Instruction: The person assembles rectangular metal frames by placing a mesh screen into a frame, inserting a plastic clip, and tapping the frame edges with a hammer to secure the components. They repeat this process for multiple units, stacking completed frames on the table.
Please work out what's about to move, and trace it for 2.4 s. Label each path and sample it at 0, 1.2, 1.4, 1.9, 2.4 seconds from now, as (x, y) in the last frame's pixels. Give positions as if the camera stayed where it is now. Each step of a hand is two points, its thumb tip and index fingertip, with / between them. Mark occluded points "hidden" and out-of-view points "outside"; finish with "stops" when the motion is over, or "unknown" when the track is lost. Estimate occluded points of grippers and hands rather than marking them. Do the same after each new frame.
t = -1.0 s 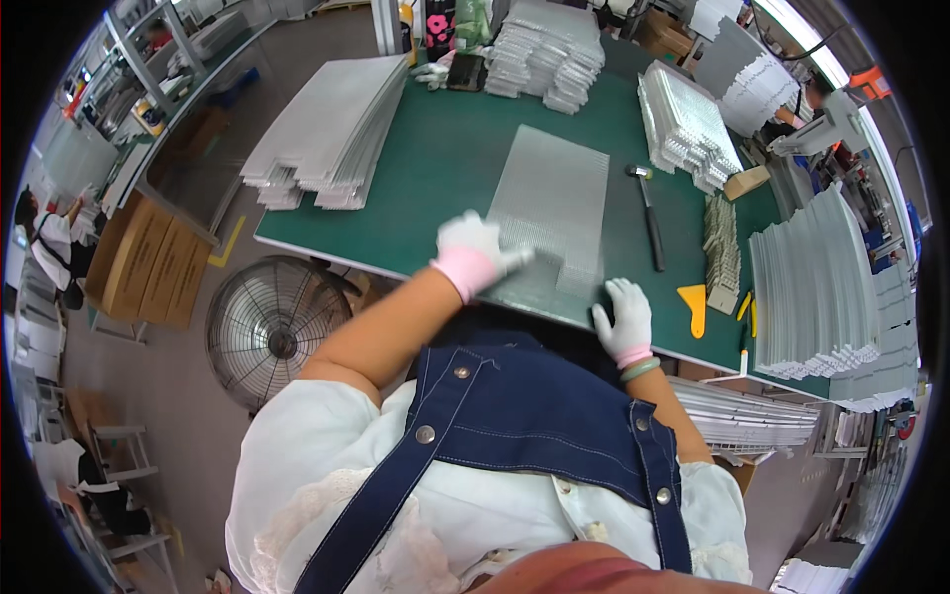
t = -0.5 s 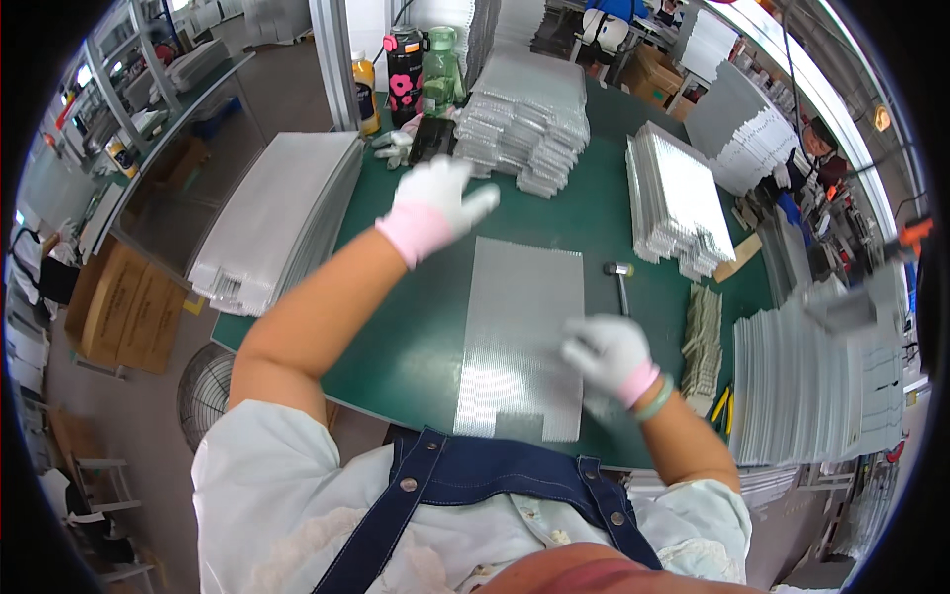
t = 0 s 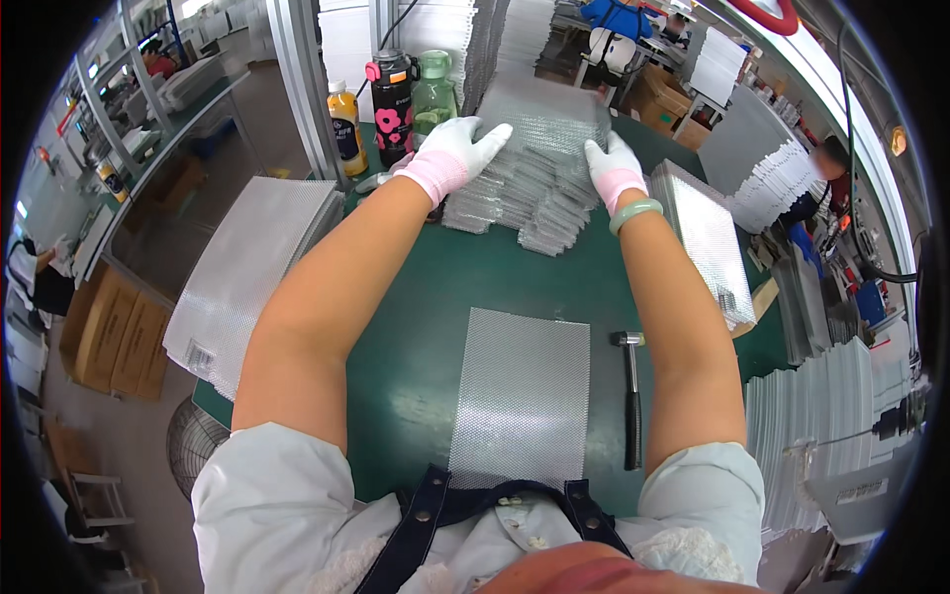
notched metal mesh sheet: (540, 113) (573, 88) (588, 76) (548, 116) (580, 97)
left hand: (504, 129)/(475, 127) (482, 114)/(489, 124) (476, 125)/(472, 127) (459, 137)/(464, 115) (472, 128)/(479, 116)
right hand: (587, 140)/(605, 135) (650, 98)/(641, 96) (670, 112)/(658, 98) (622, 106)/(615, 104) (680, 116)/(672, 110)

